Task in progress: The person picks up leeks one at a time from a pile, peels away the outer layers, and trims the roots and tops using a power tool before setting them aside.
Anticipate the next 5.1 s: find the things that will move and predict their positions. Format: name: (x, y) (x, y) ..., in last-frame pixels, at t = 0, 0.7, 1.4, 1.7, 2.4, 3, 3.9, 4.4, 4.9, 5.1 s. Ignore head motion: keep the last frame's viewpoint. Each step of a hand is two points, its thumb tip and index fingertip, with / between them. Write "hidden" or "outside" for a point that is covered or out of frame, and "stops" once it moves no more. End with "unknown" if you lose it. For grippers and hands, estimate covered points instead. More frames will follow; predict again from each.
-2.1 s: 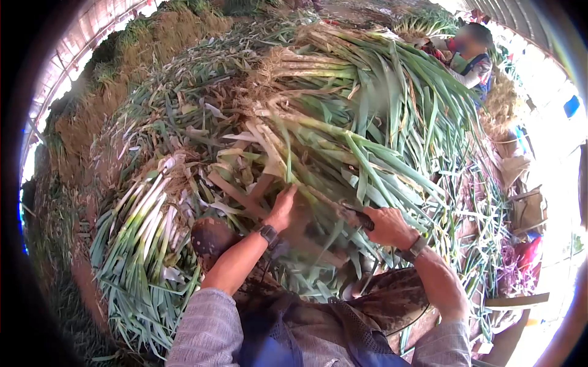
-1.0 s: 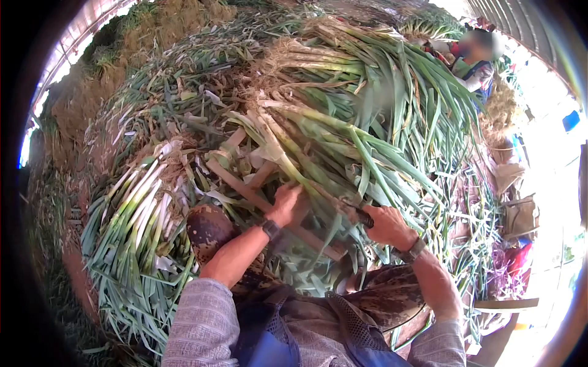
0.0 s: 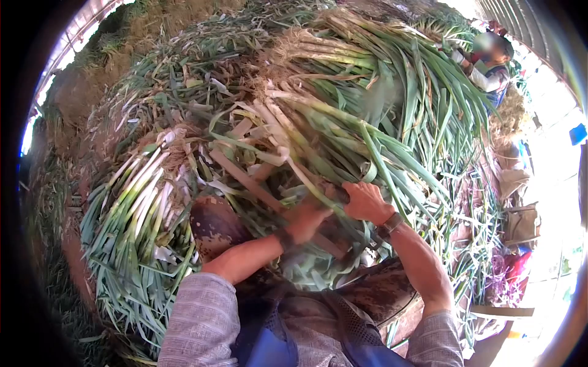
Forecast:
black-handled air peeling gun: (331, 191) (328, 189) (339, 191) (345, 188) (345, 201) (357, 190) (348, 194) (351, 189) (354, 221) (353, 221)
slender leek: (317, 194) (300, 180) (316, 201) (272, 168) (124, 177) hidden hidden hidden hidden hidden
thick leek: hidden (302, 157) (302, 157) (302, 157) (302, 157) (301, 160) (312, 162) (304, 160) (310, 190) (309, 192)
left hand: (328, 209)/(330, 195) (284, 156)/(280, 158) (299, 177)/(304, 172) (240, 127)/(244, 127) (144, 125)/(139, 120) (293, 161)/(294, 149) (288, 157)/(281, 157) (298, 154)/(294, 154) (310, 195)/(310, 191) (308, 194)/(309, 190)
right hand: (348, 202)/(347, 192) (344, 200)/(341, 186) (352, 202)/(350, 187) (359, 206)/(361, 194) (367, 211)/(362, 203) (377, 205)/(374, 195) (364, 206)/(362, 194) (366, 205)/(361, 190) (370, 233)/(366, 214) (370, 232)/(366, 211)

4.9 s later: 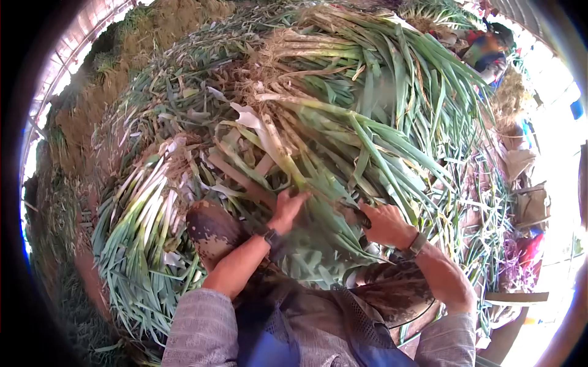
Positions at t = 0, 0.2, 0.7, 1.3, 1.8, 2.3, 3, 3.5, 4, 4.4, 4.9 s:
black-handled air peeling gun: (351, 213) (350, 213) (327, 185) (334, 187) (348, 209) (345, 211) (343, 216) (344, 207) (343, 209) (346, 206) (335, 191)
thick leek: (300, 183) (301, 185) (297, 179) (292, 177) (301, 186) (300, 191) (300, 192) (289, 186) (297, 185) (302, 185) (306, 195)
left hand: (306, 190)/(306, 187) (305, 189)/(306, 185) (305, 189)/(305, 184) (301, 183)/(301, 176) (310, 190)/(307, 186) (310, 193)/(303, 187) (302, 196)/(302, 191) (286, 177)/(282, 175) (290, 163)/(288, 160) (294, 153)/(290, 157) (289, 164)/(287, 180)
right hand: (368, 224)/(363, 205) (368, 223)/(363, 202) (346, 196)/(343, 185) (350, 197)/(346, 186) (370, 220)/(364, 208) (370, 223)/(365, 213) (364, 230)/(358, 216) (369, 222)/(366, 213) (365, 220)/(360, 211) (369, 221)/(366, 210) (356, 204)/(355, 197)

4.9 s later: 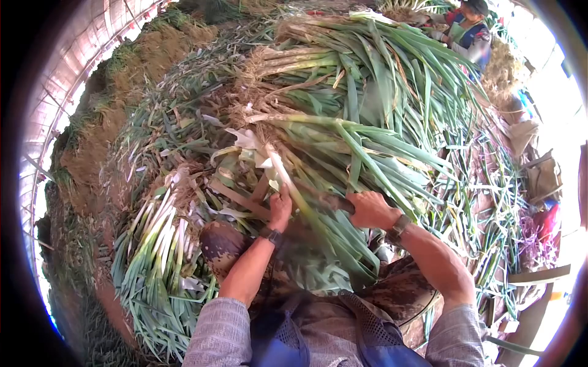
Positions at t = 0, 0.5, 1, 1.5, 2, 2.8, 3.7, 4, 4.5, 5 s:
black-handled air peeling gun: (333, 201) (312, 183) (344, 214) (349, 212) (342, 204) (337, 170) (344, 166) (344, 167) (338, 171) (336, 174)
thick leek: (305, 209) (303, 208) (308, 211) (307, 202) (283, 179) (291, 177) (299, 190) (299, 195) (295, 202) (296, 206)
left hand: (286, 180)/(287, 196) (282, 181)/(291, 188) (285, 184)/(284, 183) (297, 179)/(298, 178) (270, 151)/(271, 149) (276, 137)/(291, 140) (293, 150)/(296, 147) (291, 153)/(292, 149) (286, 144)/(291, 145) (283, 141)/(290, 146)
right hand: (355, 211)/(353, 204) (333, 190)/(329, 181) (369, 223)/(365, 215) (375, 223)/(369, 217) (369, 214)/(364, 203) (347, 184)/(351, 169) (356, 181)/(359, 166) (359, 183)/(361, 171) (351, 185)/(353, 168) (351, 188)/(353, 172)

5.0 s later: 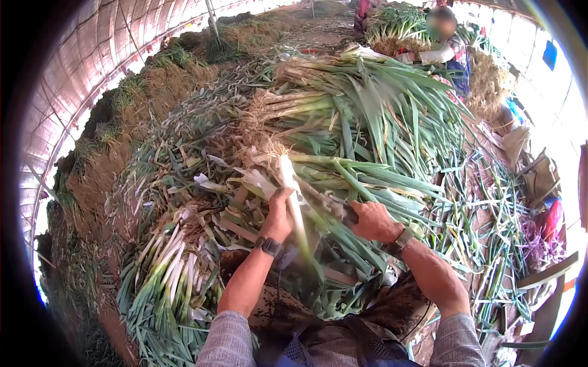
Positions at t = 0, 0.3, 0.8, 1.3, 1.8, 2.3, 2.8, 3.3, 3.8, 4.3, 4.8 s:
black-handled air peeling gun: (335, 208) (336, 212) (337, 213) (349, 226) (347, 235) (340, 231) (360, 228) (358, 227) (339, 216) (346, 212) (337, 222)
thick leek: (301, 239) (292, 239) (286, 245) (288, 265) (103, 236) hidden hidden hidden hidden hidden hidden
peeled outer leek leaves: hidden (287, 225) (287, 225) (287, 225) (287, 225) (287, 225) (285, 217) (194, 166) hidden hidden hidden
curved leek: hidden hidden hidden hidden hidden hidden (310, 209) (310, 209) (310, 209) (317, 213) (302, 239)
left hand: (287, 181)/(294, 185) (258, 161)/(283, 171) (267, 161)/(269, 160) (283, 209)/(286, 220) (92, 155)/(84, 150) (330, 219)/(337, 223) (318, 236)/(315, 207) (179, 157)/(174, 152) (302, 214)/(305, 215) (302, 193)/(301, 193) (289, 220)/(294, 222)
right hand: (350, 219)/(351, 205) (351, 221)/(350, 208) (348, 222)/(351, 210) (369, 238)/(369, 228) (364, 247)/(366, 239) (354, 242)/(359, 232) (376, 237)/(377, 229) (370, 236)/(371, 226) (353, 223)/(353, 214) (360, 223)/(359, 212) (356, 232)/(353, 219)

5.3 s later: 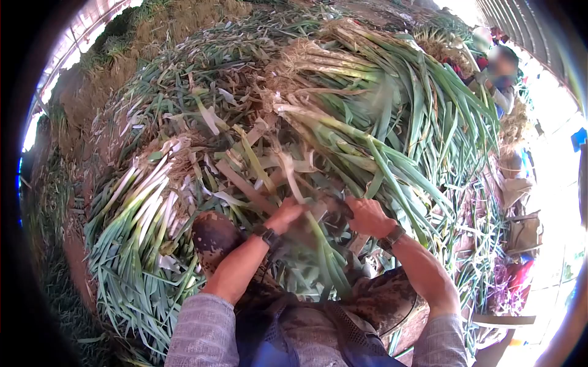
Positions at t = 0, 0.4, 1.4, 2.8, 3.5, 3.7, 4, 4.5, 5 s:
black-handled air peeling gun: (336, 203) (331, 198) (371, 195) (429, 208) (407, 238) (401, 230) (393, 224) (373, 229) (361, 215)
curved leek: (311, 218) (308, 218) (217, 144) hidden hidden hidden hidden hidden hidden
bunch of unpeeled leeks: (366, 146) (366, 146) (366, 146) (404, 173) (393, 204) (393, 193) stops
long leafy leek: hidden hidden hidden hidden (311, 200) (293, 192) (305, 173) (312, 175) (311, 171)
left hand: (310, 202)/(311, 202) (308, 202)/(310, 202) (191, 109)/(195, 112) (359, 151)/(363, 136) (310, 173)/(303, 164) (281, 159)/(274, 154) (305, 158)/(306, 153) (304, 152)/(313, 153) (300, 146)/(310, 150)
right hand: (351, 217)/(350, 204) (345, 210)/(346, 199) (381, 217)/(381, 206) (432, 233)/(435, 229) (415, 255)/(415, 245) (411, 246)/(412, 236) (402, 241)/(401, 230) (386, 240)/(389, 229) (379, 228)/(379, 218)

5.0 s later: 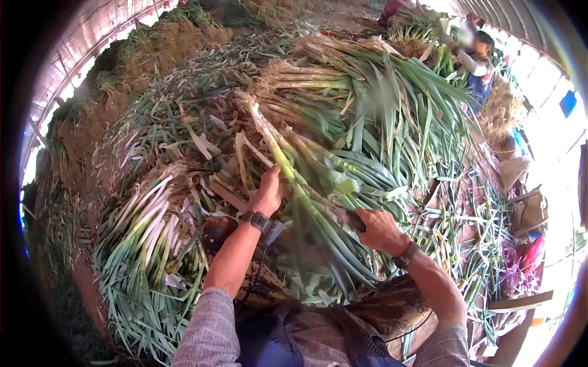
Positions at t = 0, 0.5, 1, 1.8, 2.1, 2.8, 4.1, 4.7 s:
black-handled air peeling gun: (342, 215) (340, 208) (337, 182) (334, 172) (334, 180) (344, 212) (345, 203) (352, 204)
long leafy leek: (292, 180) (280, 185) (282, 185) (304, 187) (295, 196) (84, 147) hidden hidden
slender leek: hidden hidden hidden hidden hidden (264, 190) (218, 123) hidden
left hand: (279, 158)/(290, 161) (273, 151)/(273, 153) (256, 133)/(271, 143) (284, 147)/(296, 151) (270, 144)/(284, 154) (91, 76)/(93, 82) (179, 103)/(184, 97) (226, 133)/(231, 136)
right hand: (361, 224)/(360, 215) (355, 223)/(356, 210) (348, 200)/(349, 181) (344, 187)/(345, 168) (347, 195)/(349, 182) (366, 224)/(366, 217) (355, 219)/(356, 205) (362, 219)/(364, 209)

